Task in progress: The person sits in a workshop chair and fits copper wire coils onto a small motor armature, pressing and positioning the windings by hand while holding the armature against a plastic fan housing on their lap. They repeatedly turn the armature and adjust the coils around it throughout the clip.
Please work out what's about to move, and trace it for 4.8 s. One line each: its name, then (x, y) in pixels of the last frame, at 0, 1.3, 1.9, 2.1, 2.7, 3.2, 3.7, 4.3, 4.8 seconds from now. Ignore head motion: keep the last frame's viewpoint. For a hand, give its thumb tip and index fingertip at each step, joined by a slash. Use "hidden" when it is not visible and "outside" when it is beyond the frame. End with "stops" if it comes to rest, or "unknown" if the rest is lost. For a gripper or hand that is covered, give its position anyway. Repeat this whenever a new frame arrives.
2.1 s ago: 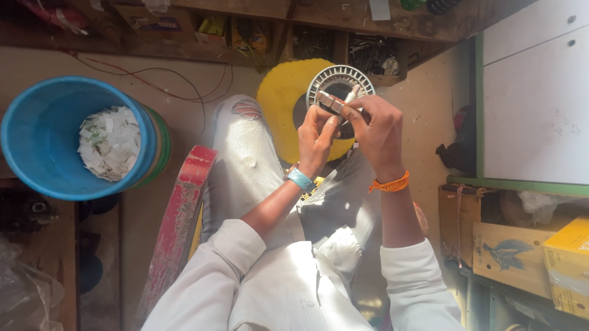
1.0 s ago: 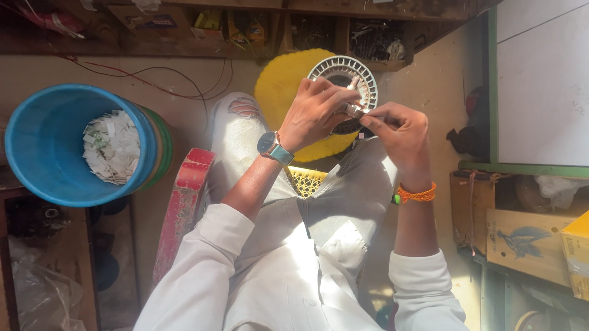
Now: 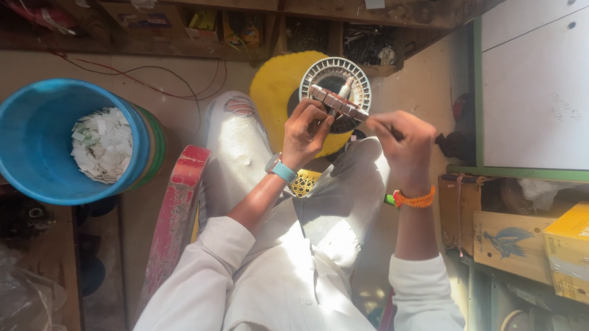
left hand: (331, 119)/(323, 119) (342, 119)/(358, 92) (345, 119)/(351, 103) (345, 118)/(351, 101) (351, 118)/(358, 98) (351, 119)/(356, 99) (353, 117)/(357, 99) (354, 116)/(356, 100) (343, 124)/(337, 119)
right hand: (370, 122)/(374, 119) (385, 119)/(384, 115) (338, 135)/(340, 131) (346, 131)/(347, 128) (384, 108)/(376, 108) (383, 95)/(379, 95) (379, 90)/(378, 96) (346, 140)/(346, 138) (348, 146)/(347, 142)

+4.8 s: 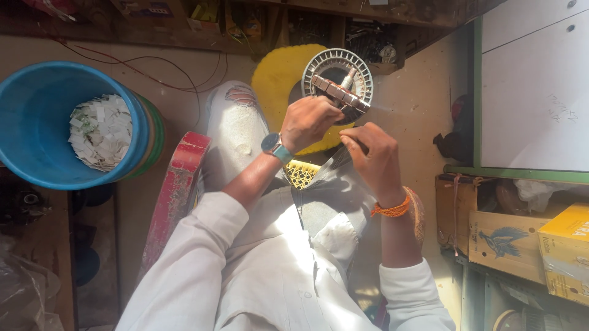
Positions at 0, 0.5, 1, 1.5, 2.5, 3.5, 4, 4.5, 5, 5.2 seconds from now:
left hand: (343, 116)/(338, 111) (335, 101)/(330, 107) (349, 110)/(360, 85) (341, 112)/(352, 100) (336, 101)/(335, 105) (345, 108)/(352, 84) (336, 126)/(340, 123) (337, 102)/(332, 106) (345, 105)/(347, 91) (350, 110)/(364, 84)
right hand: (348, 138)/(347, 134) (353, 79)/(351, 76) (376, 104)/(376, 102) (345, 120)/(348, 117) (354, 81)/(353, 77) (357, 121)/(360, 118) (338, 140)/(341, 136) (352, 80)/(354, 76) (373, 90)/(373, 88) (375, 103)/(377, 99)

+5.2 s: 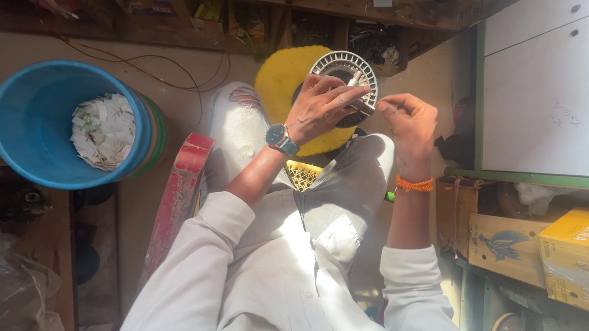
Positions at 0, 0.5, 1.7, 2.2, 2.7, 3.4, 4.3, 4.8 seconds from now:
left hand: (354, 112)/(368, 87) (353, 113)/(356, 89) (339, 109)/(332, 109) (342, 104)/(339, 101) (349, 115)/(356, 91) (341, 119)/(342, 114) (354, 115)/(365, 88) (353, 114)/(359, 97)
right hand: (379, 106)/(381, 102) (365, 115)/(367, 112) (358, 82)/(360, 79) (381, 94)/(380, 92) (367, 122)/(370, 117) (348, 137)/(349, 130) (372, 98)/(374, 99) (353, 121)/(354, 116)

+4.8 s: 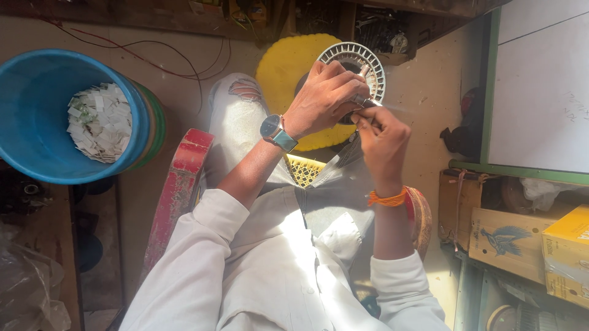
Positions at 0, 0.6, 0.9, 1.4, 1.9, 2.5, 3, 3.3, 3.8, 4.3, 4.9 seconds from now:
left hand: (358, 109)/(365, 92) (344, 109)/(339, 106) (346, 102)/(341, 101) (360, 111)/(369, 89) (356, 110)/(368, 99) (359, 109)/(370, 76) (359, 108)/(368, 84) (359, 108)/(367, 82) (352, 122)/(360, 120) (344, 102)/(337, 105) (361, 112)/(363, 100)
right hand: (358, 116)/(359, 111) (362, 117)/(365, 113) (359, 79)/(361, 75) (383, 98)/(384, 99) (359, 116)/(363, 113) (356, 118)/(361, 118) (366, 117)/(367, 119) (356, 122)/(359, 123) (350, 133)/(353, 128) (357, 93)/(358, 91) (383, 88)/(382, 87)

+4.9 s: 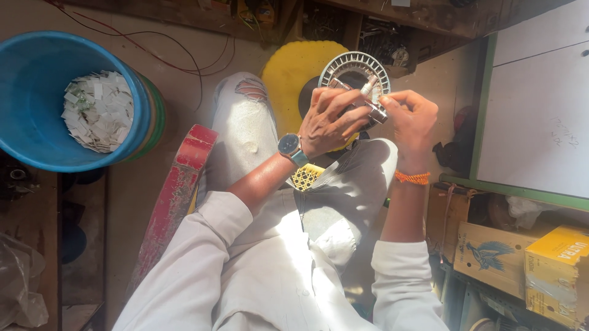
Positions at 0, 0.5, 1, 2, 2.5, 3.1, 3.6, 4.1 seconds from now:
left hand: (364, 121)/(367, 110) (366, 119)/(369, 105) (361, 119)/(371, 104) (349, 112)/(348, 114) (356, 107)/(345, 106) (361, 118)/(375, 89) (361, 120)/(372, 98) (360, 120)/(373, 108)
right hand: (386, 99)/(385, 98) (373, 118)/(377, 118) (357, 126)/(363, 124) (361, 92)/(365, 90) (384, 96)/(382, 96) (377, 120)/(380, 119) (360, 126)/(365, 124) (358, 131)/(361, 126)

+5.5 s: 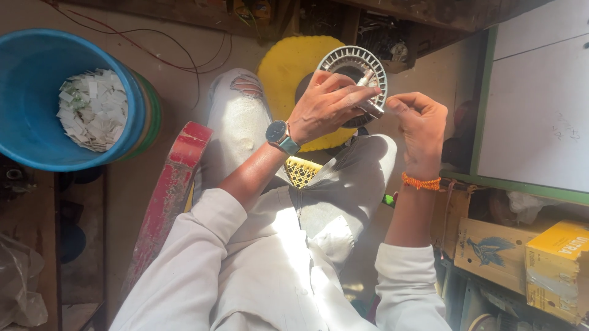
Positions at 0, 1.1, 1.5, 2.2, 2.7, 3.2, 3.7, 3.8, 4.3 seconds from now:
metal motor armature with copper windings: (357, 99) (351, 95) (352, 96) (358, 101) (357, 101) (358, 99) (358, 80) (358, 81) (354, 86)
left hand: (363, 116)/(379, 88) (346, 113)/(339, 110) (345, 103)/(341, 108) (361, 115)/(376, 87) (360, 115)/(369, 95) (355, 108)/(372, 83) (377, 68)/(389, 36) (380, 70)/(390, 37) (371, 76)/(385, 40)
right hand: (389, 103)/(389, 100) (366, 119)/(370, 117) (369, 82)/(368, 79) (381, 125)/(383, 121) (374, 132)/(375, 132) (347, 138)/(347, 131) (360, 107)/(358, 107) (368, 106)/(361, 105) (328, 120)/(323, 114)

